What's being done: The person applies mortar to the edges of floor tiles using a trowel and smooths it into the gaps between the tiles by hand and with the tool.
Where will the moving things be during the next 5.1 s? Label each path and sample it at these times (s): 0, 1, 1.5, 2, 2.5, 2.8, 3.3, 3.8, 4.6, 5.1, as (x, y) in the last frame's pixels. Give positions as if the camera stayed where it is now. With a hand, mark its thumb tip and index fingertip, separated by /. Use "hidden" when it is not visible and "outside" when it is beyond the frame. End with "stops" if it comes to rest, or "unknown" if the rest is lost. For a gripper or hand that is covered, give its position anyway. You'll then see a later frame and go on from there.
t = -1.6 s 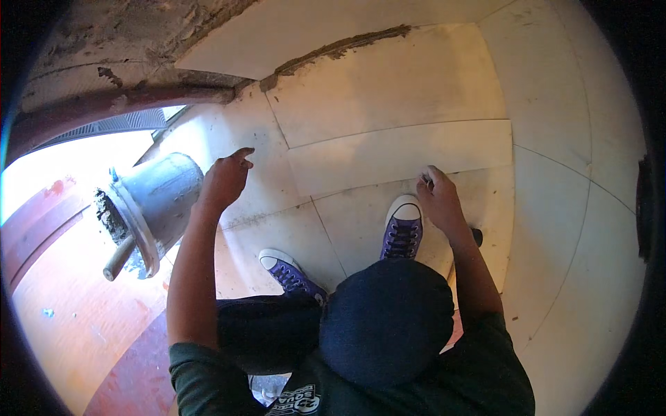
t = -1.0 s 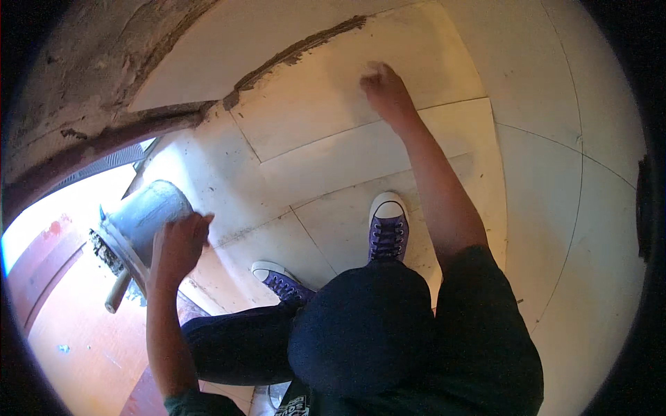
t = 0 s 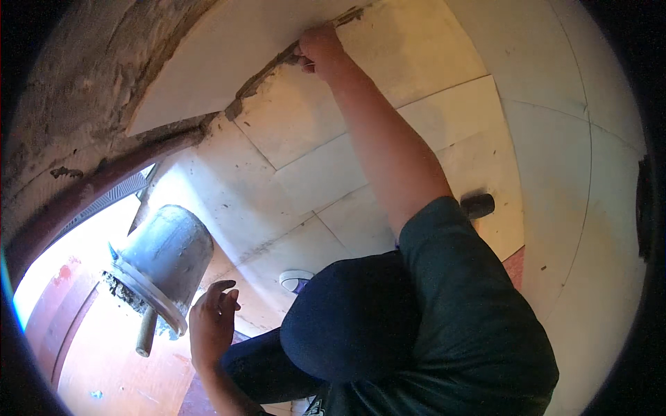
left hand: (233, 292)/(231, 287) (227, 306)/(224, 298) (227, 307)/(224, 300) (228, 307)/(224, 300) (229, 303)/(226, 296) (232, 304)/(229, 296) (247, 327)/(242, 325) (265, 329)/(263, 319) (273, 334)/(272, 326) (275, 342)/(271, 331)
right hand: (298, 41)/(296, 46) (242, 75)/(242, 87) (213, 102)/(223, 114) (210, 108)/(212, 114) (215, 119)/(218, 112) (235, 135)/(240, 141) (257, 189)/(254, 199) (85, 383)/(83, 382) (155, 270)/(140, 281) (146, 281)/(129, 284)

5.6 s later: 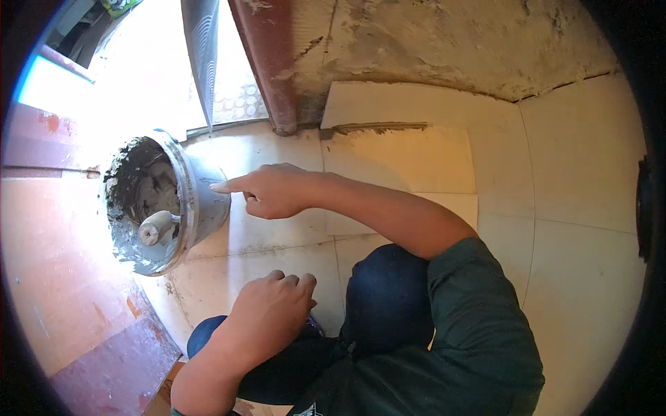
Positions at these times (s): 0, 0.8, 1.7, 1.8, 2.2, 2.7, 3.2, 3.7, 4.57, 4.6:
left hand: (311, 304)/(302, 295) (352, 271)/(334, 268) (346, 272)/(330, 264) (347, 273)/(331, 266) (349, 275)/(330, 274) (324, 274)/(322, 272) (331, 267)/(325, 266) (343, 272)/(333, 267) (303, 316)/(304, 305) (286, 340)/(289, 331)
right hand: (255, 200)/(223, 192) (315, 209)/(317, 198) (313, 224)/(306, 206) (313, 225)/(305, 207) (313, 225)/(305, 206) (310, 224)/(304, 208) (310, 226)/(304, 209) (309, 220)/(306, 204) (378, 263)/(379, 249) (388, 270)/(390, 256)

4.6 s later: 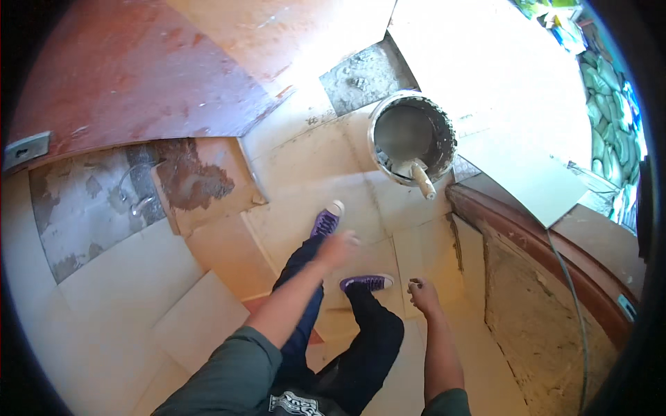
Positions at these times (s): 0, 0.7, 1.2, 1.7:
left hand: (359, 246)/(361, 244) (222, 254)/(224, 248) (239, 133)/(244, 132) (271, 35)/(267, 60)
right hand: (412, 283)/(413, 280) (396, 298)/(391, 295) (414, 236)/(406, 235) (424, 177)/(412, 176)

